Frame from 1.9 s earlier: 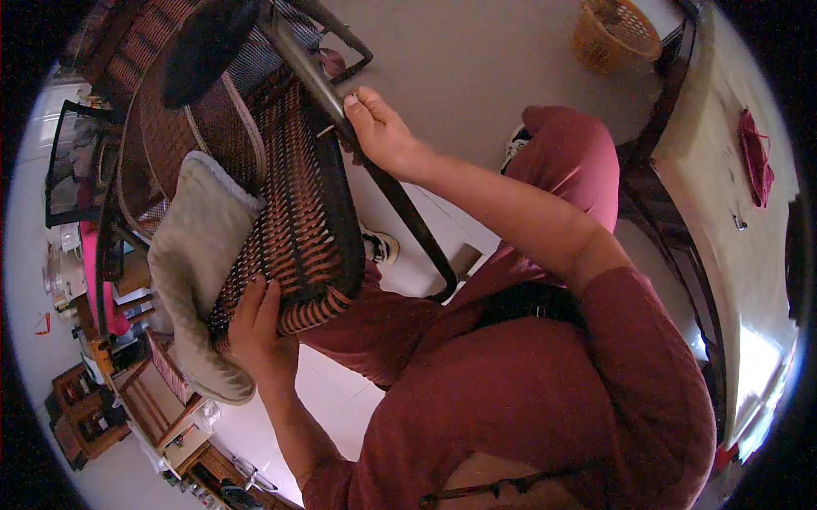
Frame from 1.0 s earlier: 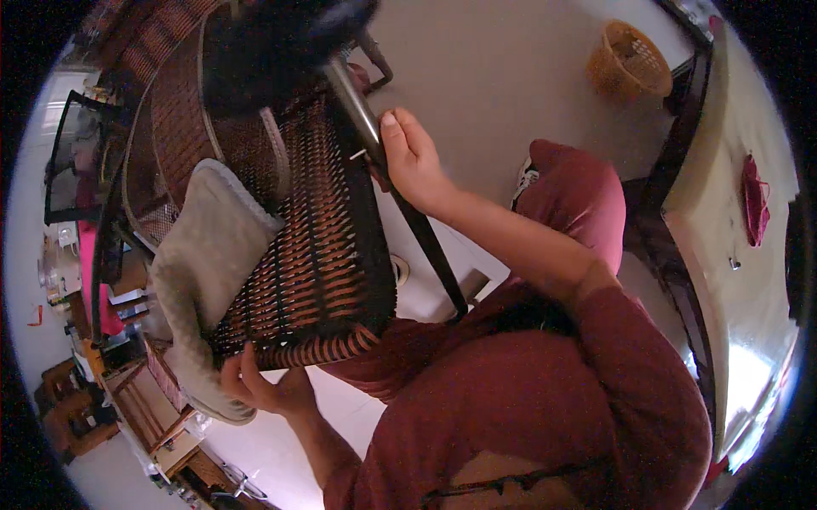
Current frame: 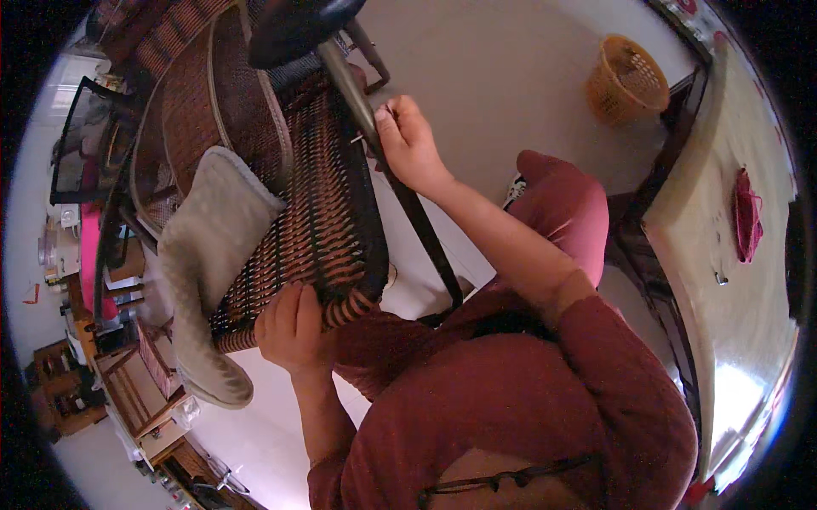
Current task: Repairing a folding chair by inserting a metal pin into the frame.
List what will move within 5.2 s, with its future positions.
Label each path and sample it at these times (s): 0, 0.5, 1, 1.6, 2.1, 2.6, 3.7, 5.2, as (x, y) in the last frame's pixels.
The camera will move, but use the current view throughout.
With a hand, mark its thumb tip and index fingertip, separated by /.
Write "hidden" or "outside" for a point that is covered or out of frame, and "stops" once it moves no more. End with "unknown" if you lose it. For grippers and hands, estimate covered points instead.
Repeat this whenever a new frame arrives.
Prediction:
woven folding chair: (304, 204) (310, 195) (313, 198) (314, 194) (315, 193) (315, 193) (315, 187) (324, 179)
metal pin: (360, 138) (392, 120) (395, 100) (398, 105) (400, 113) (397, 111) hidden (409, 117)
left hand: (321, 296)/(308, 286) (312, 294)/(304, 284) (313, 295)/(309, 284) (314, 291)/(314, 281) (314, 292)/(314, 282) (312, 293)/(314, 283) (317, 297)/(306, 287) (292, 301)/(290, 294)
right hand: (380, 112)/(384, 116) (392, 100)/(395, 104) (385, 104)/(393, 109) (391, 100)/(400, 109) (406, 101)/(414, 105) (394, 109)/(400, 112) (397, 112)/(392, 106) (387, 131)/(405, 119)

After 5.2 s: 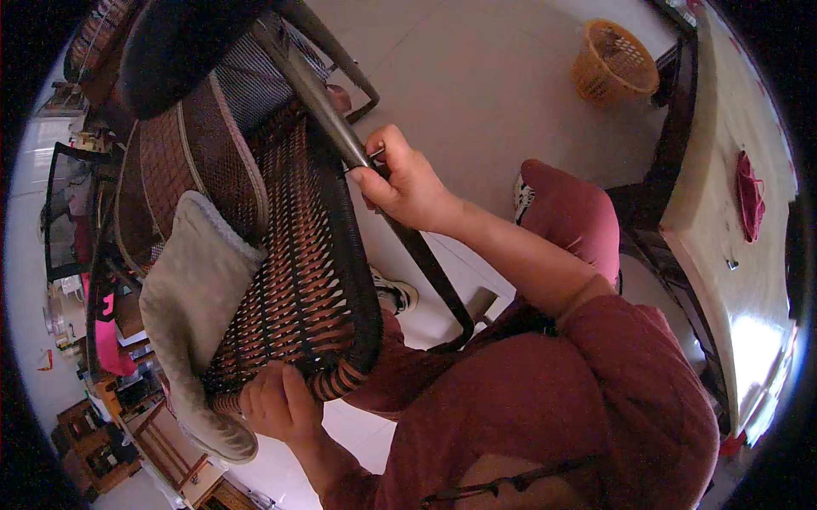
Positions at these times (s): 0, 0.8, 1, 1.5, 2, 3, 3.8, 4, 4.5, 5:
metal pin: (375, 153) (366, 138) (367, 139) (369, 144) (371, 148) (366, 140) (362, 147) (367, 143) (361, 142) (358, 128)
left hand: (289, 368)/(285, 365) (299, 364)/(297, 365) (299, 361)/(298, 362) (302, 365)/(303, 366) (303, 365)/(304, 365) (294, 357)/(294, 358) stops
right hand: (355, 173)/(372, 156) (367, 145)/(381, 141) (364, 141)/(383, 143) (387, 148)/(377, 144) (377, 162)/(375, 149) (367, 130)/(363, 129) (366, 132)/(358, 132) (371, 127)/(361, 129) (368, 131)/(355, 124) (358, 131)/(351, 124)

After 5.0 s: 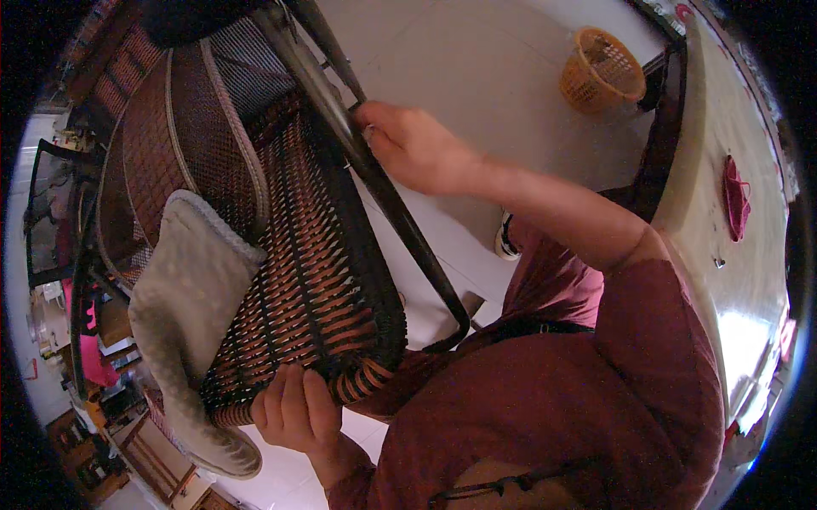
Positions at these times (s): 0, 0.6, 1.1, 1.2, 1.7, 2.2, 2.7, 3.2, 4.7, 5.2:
woven folding chair: (300, 242) (300, 239) (301, 226) (300, 232) (294, 238) (285, 229) (285, 230) (286, 230) (285, 233) (278, 235)
metal pin: (368, 130) (372, 134) (376, 137) (378, 142) (373, 143) (359, 144) (365, 137) (330, 158) (325, 170) (312, 175)
left hand: (307, 373)/(307, 373) (310, 367)/(310, 367) (316, 361)/(314, 358) (318, 361)/(315, 360) (298, 352)/(297, 355) (304, 345)/(282, 351) (296, 348)/(285, 350) (290, 346)/(280, 351) (290, 360)/(286, 360) (324, 360)/(291, 356)
right hand: (369, 134)/(360, 127) (346, 117)/(351, 120) (358, 80)/(334, 127) (362, 71)/(324, 124) (373, 97)/(338, 121) (356, 158)/(343, 141) (348, 137)/(352, 138) (351, 130)/(358, 130) (333, 167)/(347, 171) (316, 166)/(332, 165)

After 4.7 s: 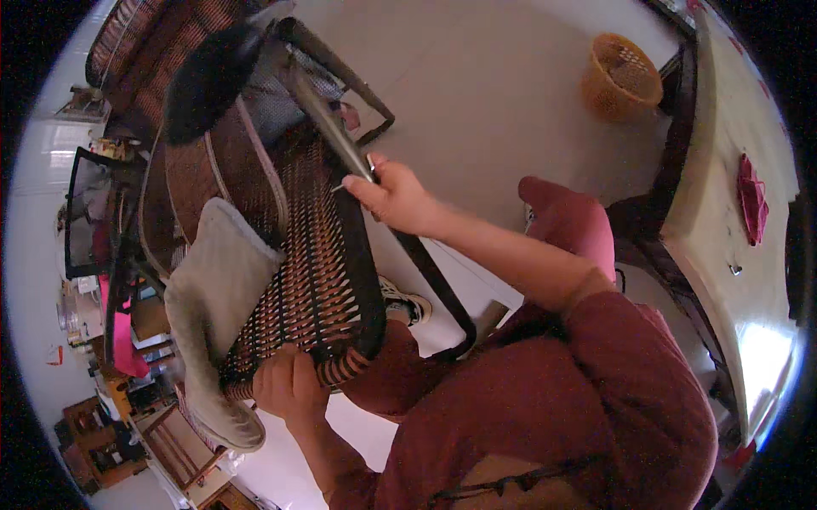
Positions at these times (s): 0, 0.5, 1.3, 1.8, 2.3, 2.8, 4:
woven folding chair: (304, 242) (298, 243) (352, 290) (334, 285) (335, 278) (340, 271) (306, 244)
metal pin: (341, 186) (329, 190) (392, 174) (400, 188) (409, 190) (414, 186) (410, 172)
pale grey seat pad: (214, 293) (214, 293) (214, 293) (238, 310) (241, 270) (250, 258) (183, 443)
brown bamboo mesh back support: (207, 172) (207, 172) (207, 172) (207, 172) (207, 172) (180, 189) hidden
left hand: (304, 353)/(300, 353) (335, 355)/(306, 351) (314, 372)/(242, 350) (203, 336)/(181, 316) (180, 269)/(173, 261) (200, 254)/(170, 261) outside
right hand: (347, 183)/(362, 186) (331, 183)/(348, 180) (394, 161)/(406, 166) (402, 174)/(413, 179) (412, 177)/(424, 184) (418, 174)/(430, 181) (411, 162)/(426, 167)

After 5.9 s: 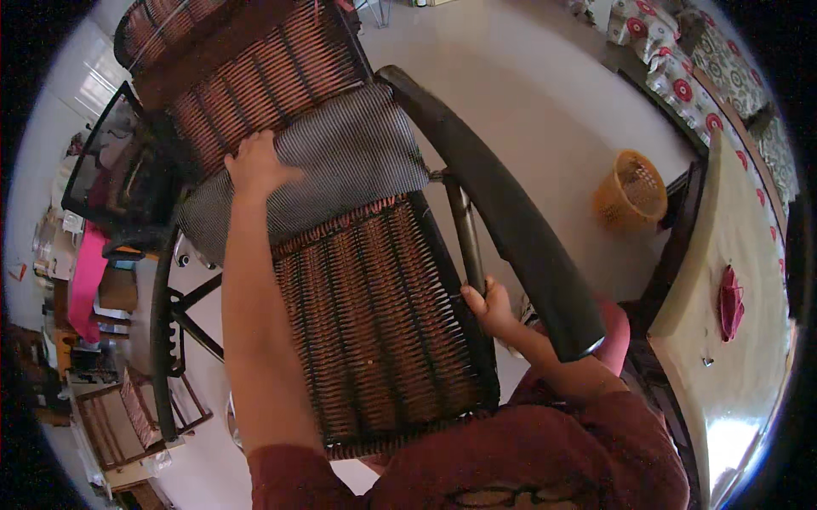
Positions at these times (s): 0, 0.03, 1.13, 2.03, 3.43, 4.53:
woven folding chair: (351, 268) (350, 268) (350, 306) (339, 296) (348, 304) (370, 297)
metal pin: (457, 295) (457, 295) (458, 284) (463, 268) (449, 264) (449, 231)
grey striped pillow: (313, 166) (312, 165) (319, 252) (161, 470) (221, 315) (221, 315)
left hand: (297, 176)/(272, 135) (295, 178)/(271, 140) (301, 304)/(296, 311) (171, 505)/outside (402, 418)/(399, 409) (352, 407)/(360, 387)
right hand: (464, 289)/(475, 283) (463, 288)/(475, 283) (464, 278)/(470, 275) (468, 263)/(474, 267) (459, 261)/(462, 259) (462, 223)/(470, 219)

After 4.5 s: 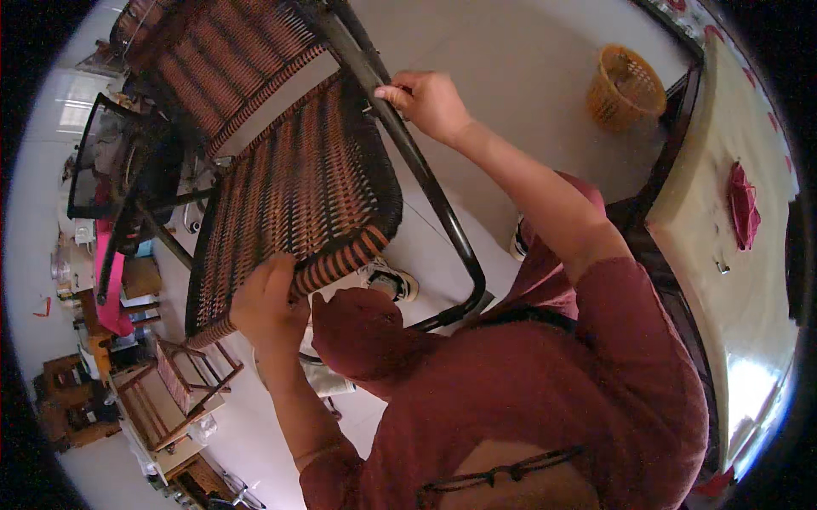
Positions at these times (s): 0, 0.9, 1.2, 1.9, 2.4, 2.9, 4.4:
woven folding chair: (287, 172) (291, 135) (278, 129) (261, 113) (257, 124) stops
metal pin: (370, 107) hidden hidden hidden (338, 46) (352, 56) (373, 79)
left hand: (288, 287)/(285, 258) (257, 251)/(250, 229) (234, 223)/(226, 204) (215, 197)/(213, 186) (238, 233)/(236, 209) (227, 232)/(224, 199) (230, 229)/(224, 202)
right hand: (378, 95)/(393, 94) (366, 173)/(381, 169) (358, 149)/(368, 143) (346, 129)/(359, 127) (340, 66)/(340, 70) (361, 52)/(360, 59) (387, 78)/(378, 88)

